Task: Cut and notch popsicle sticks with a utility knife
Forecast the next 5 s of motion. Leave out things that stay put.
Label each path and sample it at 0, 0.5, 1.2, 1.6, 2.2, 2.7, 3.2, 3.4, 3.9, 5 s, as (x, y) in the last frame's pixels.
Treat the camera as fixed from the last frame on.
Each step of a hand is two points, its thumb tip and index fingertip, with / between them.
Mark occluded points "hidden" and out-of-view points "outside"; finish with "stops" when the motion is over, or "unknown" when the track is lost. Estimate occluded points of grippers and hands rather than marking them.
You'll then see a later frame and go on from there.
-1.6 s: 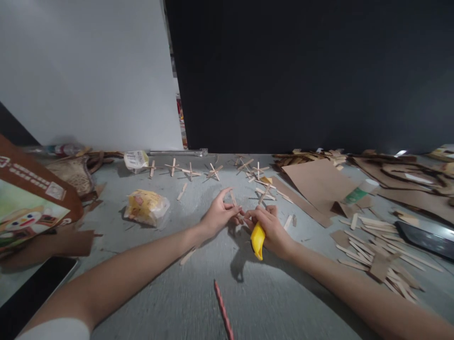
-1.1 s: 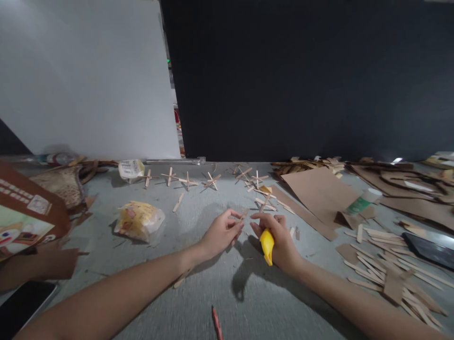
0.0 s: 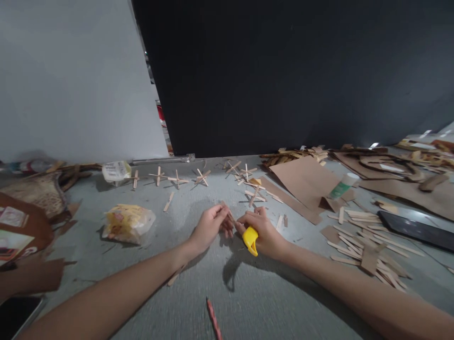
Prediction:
yellow and black utility knife: (250, 238) (249, 239) (271, 234) (267, 231) (264, 233) (262, 238) (264, 242) (266, 241) (271, 219) (267, 234)
wooden popsicle stick: (231, 218) (227, 212) (223, 216) (222, 212) (229, 214) stops
left hand: (232, 205)/(230, 218) (235, 209)/(231, 220) (232, 209)/(226, 206) (238, 217)/(226, 198) (238, 223)/(231, 202) (235, 231)/(232, 204) (237, 225)/(233, 205) (238, 225)/(233, 204) (243, 223)/(234, 203) (238, 223)/(232, 200)
right hand: (236, 224)/(238, 232) (235, 224)/(241, 235) (249, 220)/(242, 219) (245, 221)/(236, 218) (242, 223)/(232, 222) (241, 226)/(228, 224) (243, 227)/(232, 223) (243, 224)/(232, 223) (249, 211)/(239, 214) (242, 221)/(234, 222)

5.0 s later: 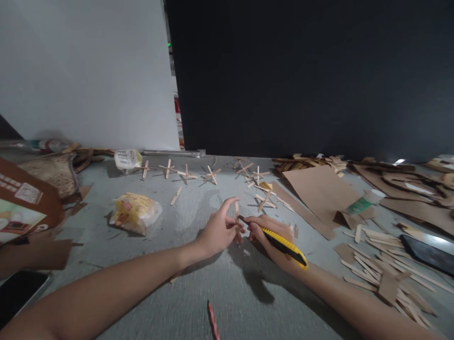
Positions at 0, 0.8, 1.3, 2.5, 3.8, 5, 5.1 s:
yellow and black utility knife: (278, 242) (283, 228) (280, 231) (266, 246) (275, 240) (278, 247) (278, 247)
wooden popsicle stick: (237, 212) (235, 211) (236, 212) (245, 224) (240, 216) (238, 211) (238, 212)
left hand: (246, 225)/(241, 201) (246, 222)/(238, 200) (249, 224)/(240, 203) (247, 237)/(250, 212) (241, 211)/(236, 205) (244, 220)/(239, 199) (244, 222)/(240, 201)
right hand: (252, 224)/(242, 224) (259, 214)/(249, 215) (253, 216)/(243, 220) (241, 229)/(246, 230) (247, 222)/(255, 234) (254, 227)/(247, 223) (256, 226)/(247, 222)

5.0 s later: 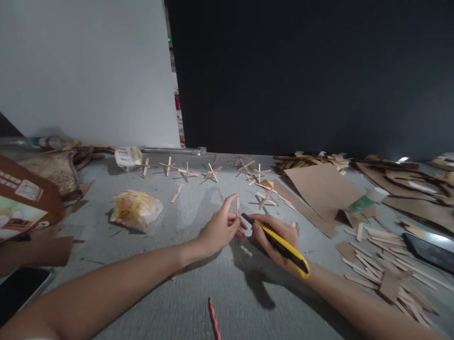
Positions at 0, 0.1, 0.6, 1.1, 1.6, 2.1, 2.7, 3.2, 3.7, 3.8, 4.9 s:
yellow and black utility knife: (279, 245) (279, 245) (279, 247) (276, 252) (274, 255) (276, 255) (278, 253) (275, 255) (273, 255) (273, 255) (275, 252)
left hand: (245, 217)/(240, 196) (244, 219)/(240, 198) (241, 231)/(245, 203) (242, 230)/(246, 202) (243, 230)/(247, 203) (244, 233)/(245, 201) (245, 229)/(245, 203) (244, 227)/(247, 202) (243, 228)/(247, 204) (242, 228)/(247, 204) (244, 223)/(239, 194)
right hand: (254, 225)/(248, 221) (257, 224)/(248, 220) (257, 228)/(247, 224) (257, 232)/(245, 224) (254, 235)/(244, 227) (256, 233)/(247, 225) (256, 229)/(248, 223) (254, 232)/(246, 224) (251, 232)/(243, 226) (251, 232)/(243, 226) (257, 235)/(243, 222)

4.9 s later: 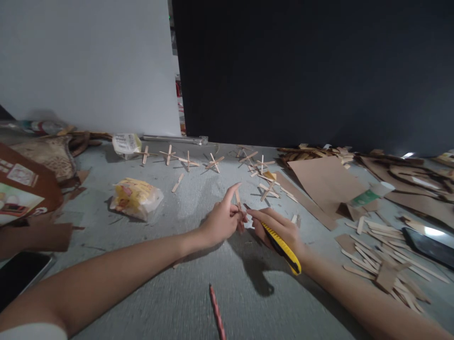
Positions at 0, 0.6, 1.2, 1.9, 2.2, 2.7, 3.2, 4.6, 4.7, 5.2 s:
yellow and black utility knife: (276, 242) (277, 242) (277, 244) (279, 237) (281, 238) (286, 227) (284, 247) (275, 242) (275, 238) (278, 237)
left hand: (245, 213)/(241, 185) (243, 217)/(246, 191) (244, 216)/(245, 195) (243, 214)/(243, 192) (243, 213)/(244, 193) (248, 210)/(244, 190) (245, 205)/(237, 193) (253, 206)/(244, 208) (254, 206)/(244, 207) (241, 194)/(238, 205)
right hand: (258, 225)/(245, 212) (256, 225)/(245, 212) (257, 222)/(246, 215) (257, 214)/(246, 211) (257, 213)/(246, 210) (262, 209)/(250, 205) (259, 227)/(247, 222) (257, 221)/(247, 208) (258, 219)/(249, 205) (259, 218)/(250, 205)

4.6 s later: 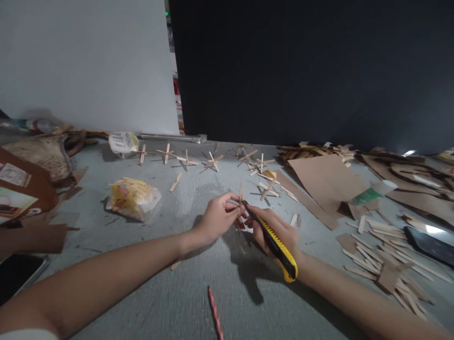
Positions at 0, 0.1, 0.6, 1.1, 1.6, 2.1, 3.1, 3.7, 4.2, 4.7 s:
yellow and black utility knife: (275, 243) (274, 239) (277, 238) (278, 223) (277, 231) (284, 231) (277, 207) (272, 189) (254, 189) (254, 188)
wooden popsicle stick: (241, 197) (242, 196) (239, 193) (249, 208) (241, 204) (238, 204) (243, 219) (227, 220) stops
left hand: (253, 206)/(243, 207) (253, 206)/(243, 207) (240, 194)/(237, 204) (244, 208)/(251, 214) (247, 197)/(240, 201) (246, 199)/(241, 198) (249, 226)/(247, 219) (234, 234)/(225, 220) stops
right hand: (256, 221)/(246, 208) (257, 219)/(248, 205) (258, 218)/(249, 205) (263, 205)/(260, 198) (253, 213)/(252, 213) (260, 214)/(255, 205) unknown

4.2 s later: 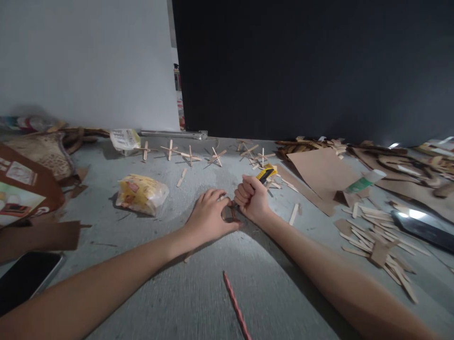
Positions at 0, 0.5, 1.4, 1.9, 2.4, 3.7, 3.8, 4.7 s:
yellow and black utility knife: (260, 180) (259, 180) (257, 183) (255, 189) (257, 189) (252, 182) (253, 182) (251, 211)
left hand: (239, 225)/(232, 210) (240, 225)/(232, 210) (239, 224)/(233, 207) (240, 238)/(235, 208) (242, 234)/(236, 208) (242, 236)/(236, 210) (242, 236)/(235, 210) (242, 221)/(240, 191)
right hand: (241, 176)/(255, 194) (241, 176)/(255, 194) (236, 181)/(249, 196) (230, 187)/(247, 203) (233, 185)/(248, 202) (235, 182)/(248, 188) (236, 180)/(250, 189) (235, 210)/(241, 215)

